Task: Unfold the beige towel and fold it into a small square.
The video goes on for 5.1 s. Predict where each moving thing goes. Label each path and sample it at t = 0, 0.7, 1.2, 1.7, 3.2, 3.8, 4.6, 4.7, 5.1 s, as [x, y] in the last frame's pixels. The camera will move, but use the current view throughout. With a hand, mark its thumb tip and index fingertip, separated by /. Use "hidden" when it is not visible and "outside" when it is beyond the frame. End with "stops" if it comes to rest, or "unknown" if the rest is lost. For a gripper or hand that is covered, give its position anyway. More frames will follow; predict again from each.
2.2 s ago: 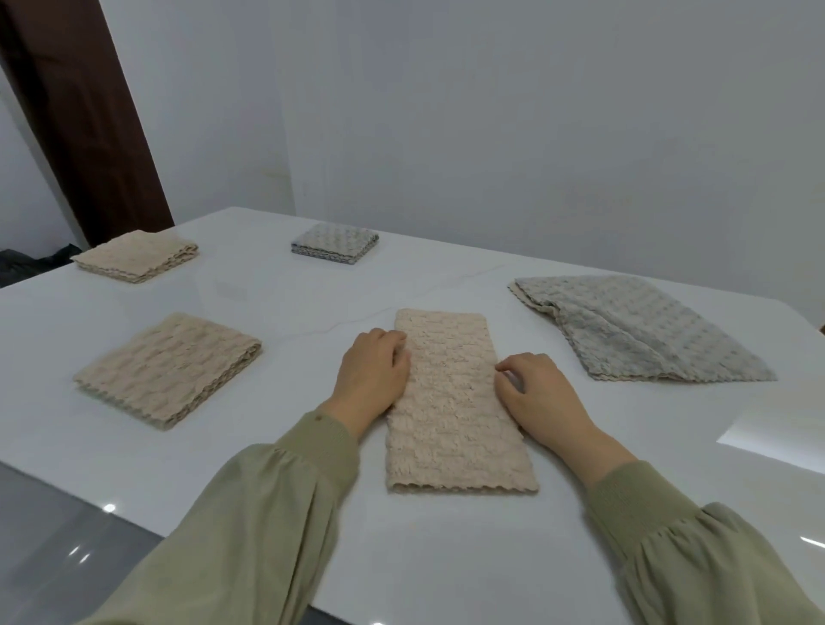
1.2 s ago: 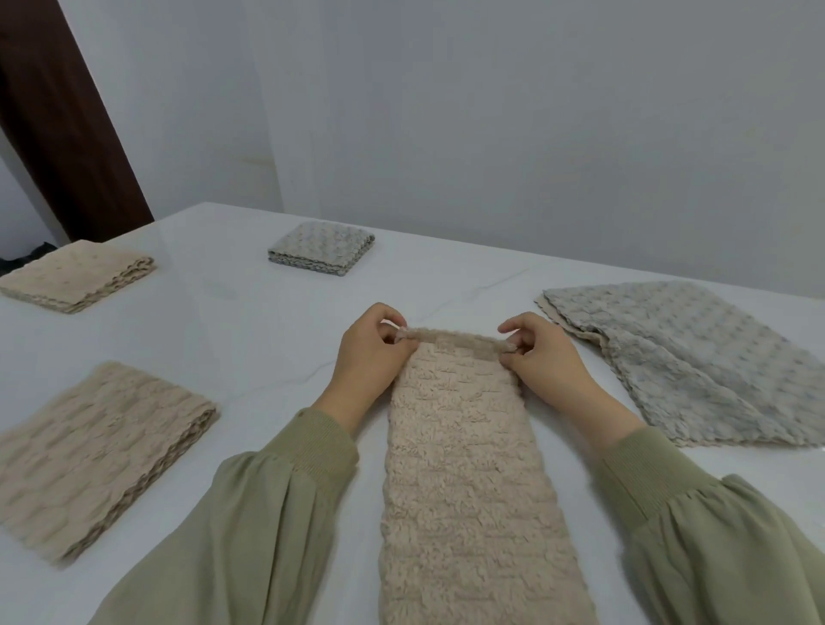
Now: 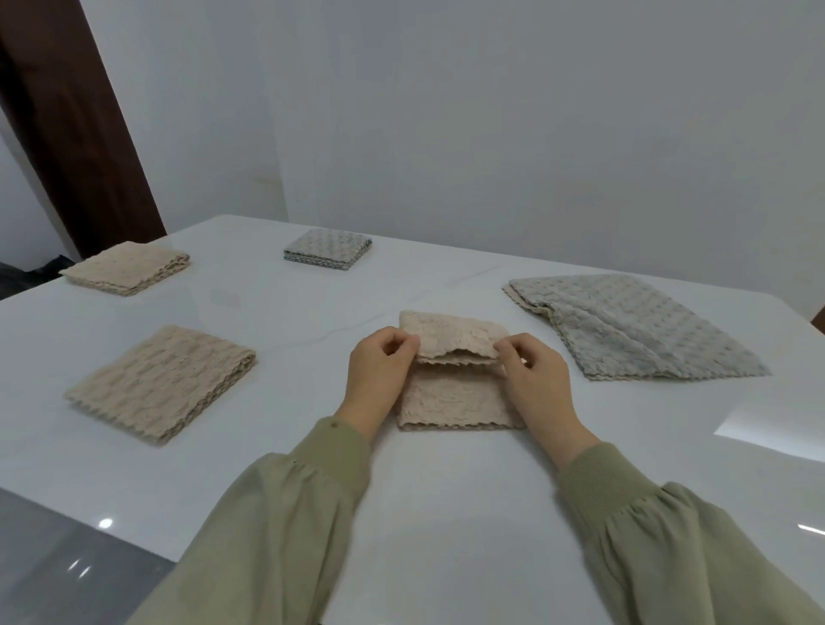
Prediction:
beige textured towel: [456, 367] [452, 379] [451, 380] [435, 380] [455, 385] [465, 345] [516, 317] [516, 317] [556, 338]
gray textured towel: [634, 326] [634, 326] [634, 326] [634, 326] [634, 326] [634, 326] [680, 349] [698, 359] [777, 413]
beige textured towel: hidden hidden hidden hidden hidden hidden [566, 298] [586, 305] [657, 336]
left hand: [415, 337]/[416, 354] [410, 386]/[409, 381] [412, 401]/[411, 393] [412, 400]/[411, 393] [434, 370]/[432, 339] [497, 370]/[481, 329] [532, 343]/[517, 310] [547, 349]/[533, 314] [563, 351]/[560, 330]
right hand: [500, 342]/[492, 352] [511, 386]/[501, 384] [513, 401]/[499, 397] [432, 369]/[440, 338] [479, 366]/[479, 340] [531, 325]/[545, 297] [562, 311]/[570, 302] [582, 318]/[591, 309] [655, 352]/[665, 340]

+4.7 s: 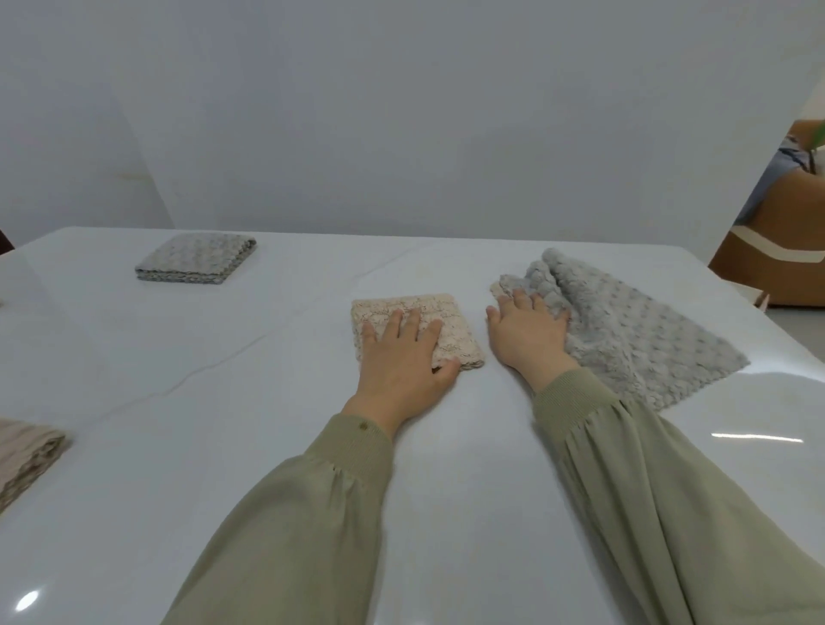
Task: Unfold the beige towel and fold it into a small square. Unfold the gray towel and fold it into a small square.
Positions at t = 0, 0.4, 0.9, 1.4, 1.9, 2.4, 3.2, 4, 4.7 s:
beige textured towel: [416, 329] [457, 344] [444, 332] [477, 271] [471, 254] [483, 259] stops
gray textured towel: [616, 327] [695, 372] [686, 362] [686, 362] [686, 362] [686, 362] [686, 362] [619, 374] [530, 368]
beige textured towel: [496, 290] [571, 316] [565, 324] stops
left hand: [454, 353]/[437, 311] [468, 358]/[465, 330] [392, 340]/[395, 321] [417, 315]/[411, 287] [423, 315]/[418, 288] [403, 307]/[401, 321] [445, 437]/[433, 391] [422, 416]/[421, 386] [375, 379]/[391, 361]
right hand: [493, 306]/[504, 291] [570, 336]/[580, 318] [436, 350]/[440, 319] [470, 281]/[475, 263] [469, 246]/[477, 223] [449, 284]/[464, 266] [548, 371]/[554, 346] [538, 343]/[529, 345] [520, 354]/[517, 341]

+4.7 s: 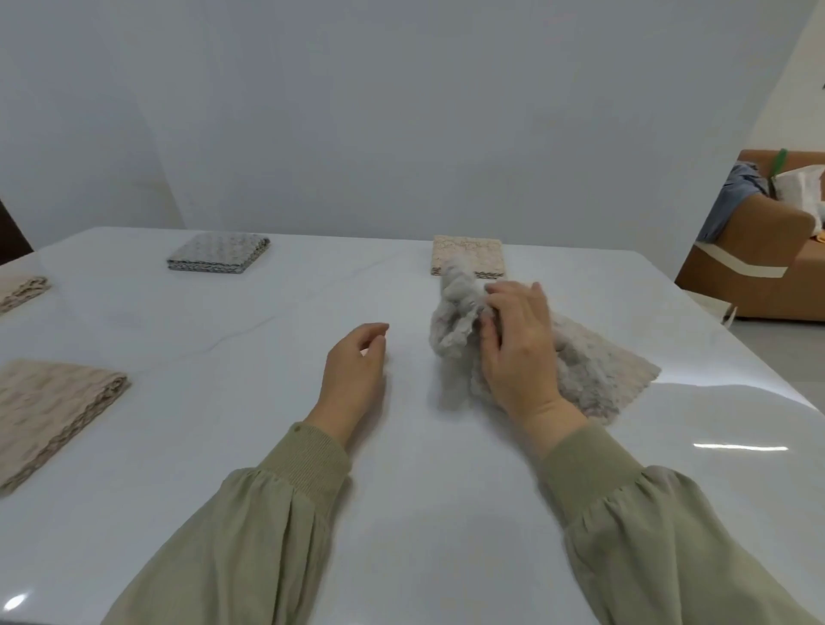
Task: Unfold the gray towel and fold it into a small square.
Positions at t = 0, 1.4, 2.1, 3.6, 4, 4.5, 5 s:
gray textured towel: [503, 341] [399, 347] [411, 346] [404, 323] [387, 391] stops
left hand: [376, 335]/[389, 324] [428, 357]/[415, 324] [401, 365]/[412, 338] [293, 179]/[300, 190] [337, 307]/[321, 271] [361, 388]/[355, 353] [358, 397]/[348, 363]
right hand: [484, 307]/[483, 301] [491, 335]/[507, 317] [475, 328]/[465, 335] [471, 130]/[480, 159] [442, 280]/[457, 235] [534, 378]/[531, 348] [482, 374]/[493, 347]

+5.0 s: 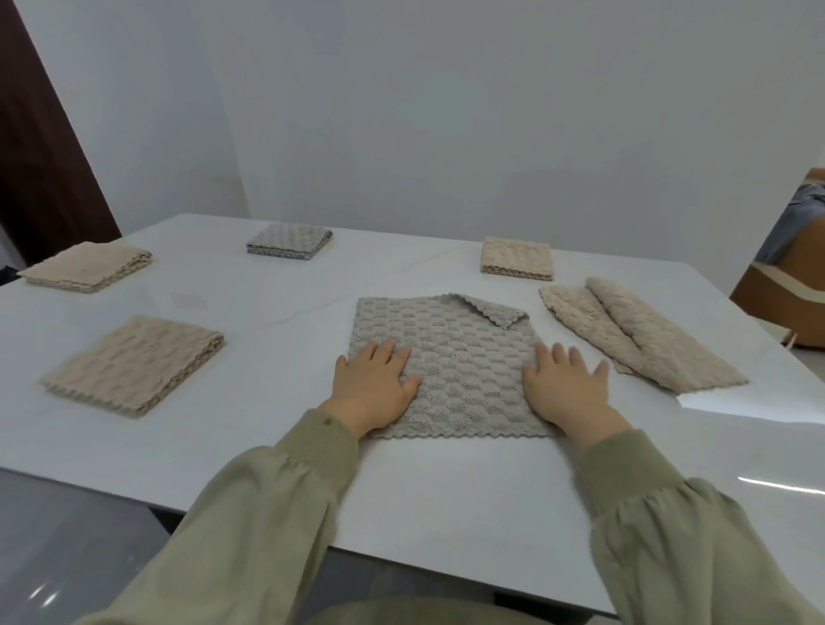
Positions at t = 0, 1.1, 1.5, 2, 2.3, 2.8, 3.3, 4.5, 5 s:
gray textured towel: [454, 366] [454, 366] [454, 366] [435, 365] [436, 365] [439, 359] [429, 314] [436, 341] [442, 342]
left hand: [417, 370]/[407, 341] [393, 335]/[385, 310] [357, 300]/[354, 300] [362, 307]/[358, 306] [360, 305]/[358, 308] [348, 294]/[359, 294] [340, 279]/[355, 279] [360, 361]/[369, 356] [338, 347]/[357, 342]
right hand: [530, 361]/[540, 339] [463, 321]/[467, 301] [484, 292]/[484, 284] [495, 303]/[488, 292] [497, 304]/[495, 308] [510, 301]/[500, 304] [506, 276]/[500, 288] [523, 362]/[517, 357] [543, 332]/[531, 328]

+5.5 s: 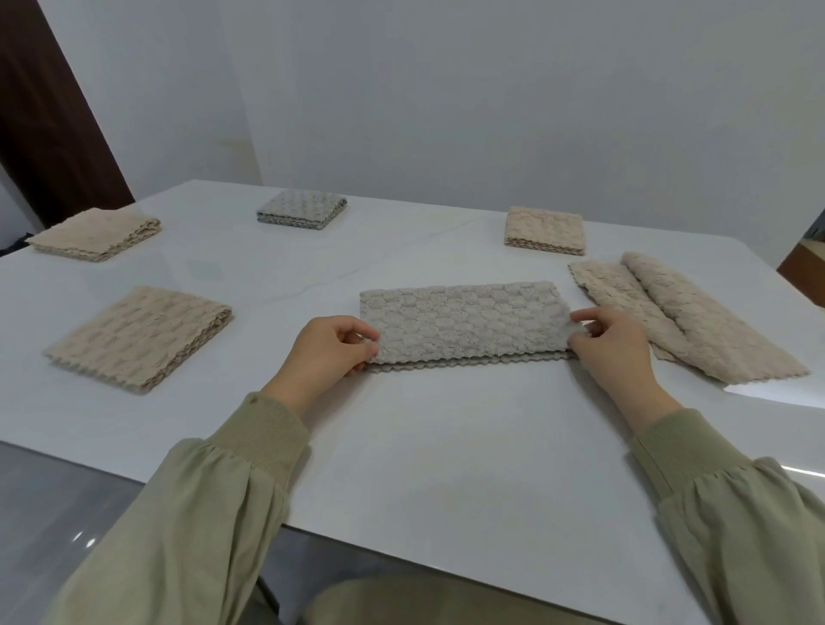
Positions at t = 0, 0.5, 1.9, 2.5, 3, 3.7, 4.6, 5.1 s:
left hand: [373, 347]/[378, 340] [374, 352]/[381, 349] [370, 354]/[383, 354] [447, 320]/[440, 293] [447, 320]/[441, 292] [419, 316]/[405, 290] [405, 307]/[397, 285] [490, 323]/[471, 292]
right hand: [573, 336]/[566, 319] [582, 332]/[574, 325] [581, 350]/[571, 347] [513, 293]/[502, 283] [515, 306]/[523, 288] [498, 305]/[504, 287] [540, 297]/[541, 286] [537, 289]/[537, 277]

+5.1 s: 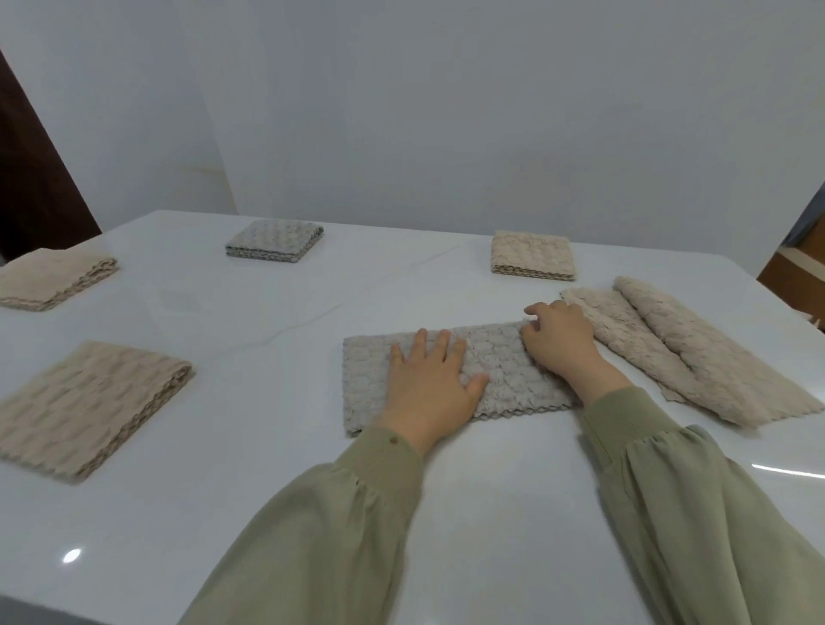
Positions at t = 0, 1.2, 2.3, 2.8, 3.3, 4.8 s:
gray textured towel: [474, 370] [450, 308] [450, 418] [450, 418] [449, 421] [424, 361]
left hand: [483, 368]/[460, 332] [445, 227]/[440, 225] [388, 323]/[374, 297] [374, 314]/[360, 323] [386, 316]/[376, 322] [376, 338]/[378, 335]
right hand: [530, 324]/[529, 309] [487, 258]/[494, 256] [485, 307]/[502, 285] [478, 315]/[480, 305] [454, 325]/[459, 315] [473, 324]/[468, 322]

